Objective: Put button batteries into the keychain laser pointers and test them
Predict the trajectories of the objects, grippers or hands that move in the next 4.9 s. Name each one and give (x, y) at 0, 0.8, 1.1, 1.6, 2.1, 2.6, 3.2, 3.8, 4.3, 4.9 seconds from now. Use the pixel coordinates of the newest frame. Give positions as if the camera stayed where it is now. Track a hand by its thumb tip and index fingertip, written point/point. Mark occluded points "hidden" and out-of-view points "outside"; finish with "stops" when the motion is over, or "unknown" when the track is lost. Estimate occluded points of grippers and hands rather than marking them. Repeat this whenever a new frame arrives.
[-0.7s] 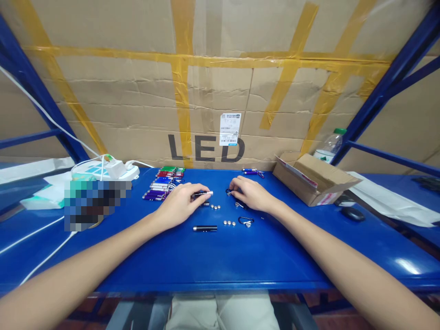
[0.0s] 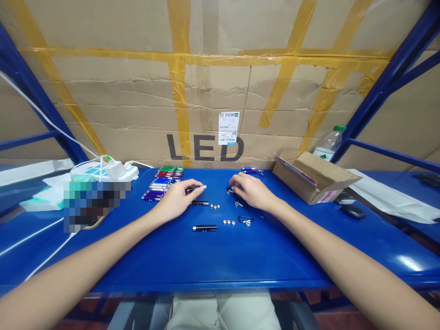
right hand: (234, 188)/(231, 187) (231, 191)/(227, 195) (232, 189)/(226, 194) (239, 187)/(232, 191) (239, 184)/(231, 185) (237, 185)/(229, 186) (237, 184)/(226, 178) (227, 193)/(211, 195) stops

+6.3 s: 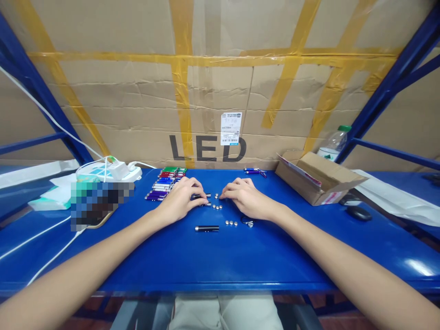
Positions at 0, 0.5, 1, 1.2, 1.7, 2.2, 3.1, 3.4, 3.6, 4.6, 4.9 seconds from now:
left hand: (210, 199)/(206, 202) (207, 195)/(209, 196) (203, 194)/(207, 195) (202, 193)/(205, 193) (202, 191)/(204, 193) (201, 192)/(202, 194) (204, 191)/(203, 193) (206, 195)/(205, 196) (210, 200)/(207, 201) (207, 194)/(205, 197) (206, 193)/(204, 195)
right hand: (230, 194)/(218, 200) (231, 193)/(216, 195) (231, 192)/(216, 194) (233, 191)/(223, 197) (234, 190)/(220, 192) (231, 192)/(215, 192) (235, 190)/(218, 187) (235, 190)/(219, 187) (236, 189)/(220, 186) (230, 199)/(219, 208) (230, 200)/(216, 206)

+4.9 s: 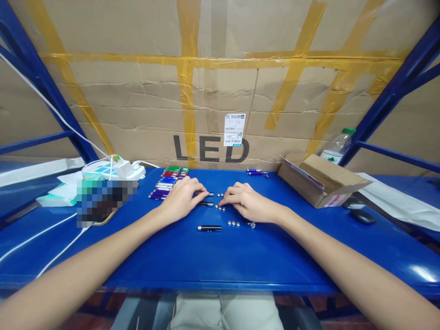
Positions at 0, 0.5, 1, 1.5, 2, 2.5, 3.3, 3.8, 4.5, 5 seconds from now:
left hand: (209, 193)/(207, 196) (208, 192)/(207, 195) (208, 192)/(206, 195) (208, 193)/(203, 196) (208, 193)/(202, 195) (209, 194)/(202, 195) (209, 193)/(203, 196) (204, 189)/(192, 197) (188, 186)/(183, 193) (198, 181)/(190, 189)
right hand: (232, 200)/(218, 207) (231, 201)/(215, 207) (237, 193)/(222, 197) (232, 200)/(220, 208) (232, 200)/(220, 208) (233, 199)/(223, 209) (237, 186)/(229, 189) (240, 182)/(235, 183) stops

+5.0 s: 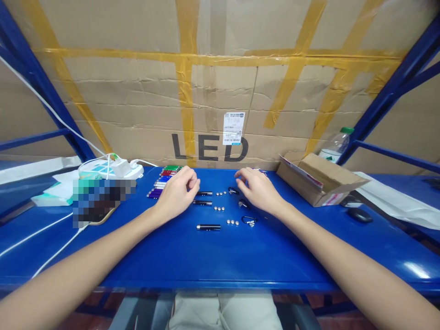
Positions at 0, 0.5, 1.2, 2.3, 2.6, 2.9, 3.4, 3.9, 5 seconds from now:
left hand: (197, 180)/(188, 188) (203, 185)/(194, 190) (191, 191)/(188, 200) (191, 190)/(177, 183) (197, 191)/(183, 187) (199, 194)/(186, 189) (197, 190)/(188, 187) (192, 193)/(185, 193) (190, 189)/(194, 195)
right hand: (239, 179)/(236, 180) (239, 179)/(236, 180) (238, 180)/(235, 181) (238, 181)/(234, 182) (238, 181)/(235, 182) (238, 181)/(235, 182) (238, 181)/(235, 183) (238, 182)/(235, 184) (244, 176)/(246, 181)

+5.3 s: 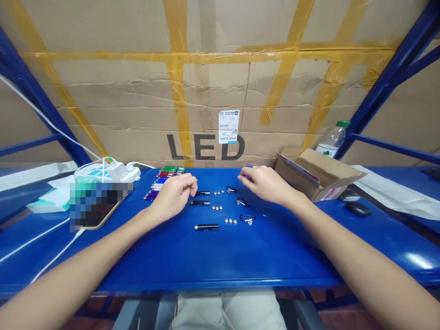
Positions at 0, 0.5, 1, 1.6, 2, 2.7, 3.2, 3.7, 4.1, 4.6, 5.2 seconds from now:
black laser pointer barrel: (206, 226) (206, 226) (206, 226) (206, 226) (206, 226) (205, 227) (205, 220) (206, 215) (206, 212) stops
left hand: (187, 187)/(190, 196) (188, 188)/(194, 197) (182, 195)/(191, 201) (187, 190)/(195, 198) (193, 184)/(198, 198) (214, 229)/(208, 225) (215, 223)/(206, 222) (216, 217)/(206, 219) (214, 214)/(206, 216) stops
right hand: (240, 176)/(243, 183) (244, 209)/(253, 208) (242, 222)/(248, 219) (238, 225)/(241, 220) (235, 226)/(236, 220) (238, 221)/(238, 220) (239, 219)/(234, 216) (238, 220)/(235, 216) (231, 225)/(231, 218) (233, 223)/(232, 218) (228, 222)/(226, 219)

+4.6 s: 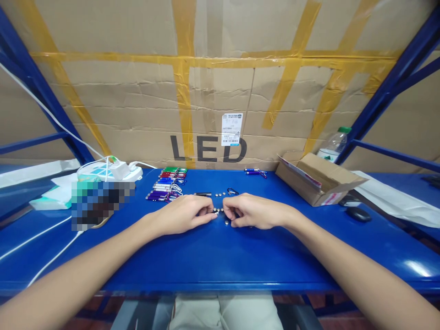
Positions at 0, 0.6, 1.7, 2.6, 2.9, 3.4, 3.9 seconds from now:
black laser pointer barrel: (208, 213) (208, 212) (218, 214) stops
left hand: (216, 215)/(207, 217) (215, 214)/(206, 217) (220, 213)/(219, 209) (223, 218)/(220, 212) (222, 219)/(223, 213) (221, 215)/(226, 214) (221, 216)/(223, 217)
right hand: (235, 225)/(234, 220) (230, 224)/(228, 221) (240, 218)/(234, 213) (240, 218)/(233, 213) stops

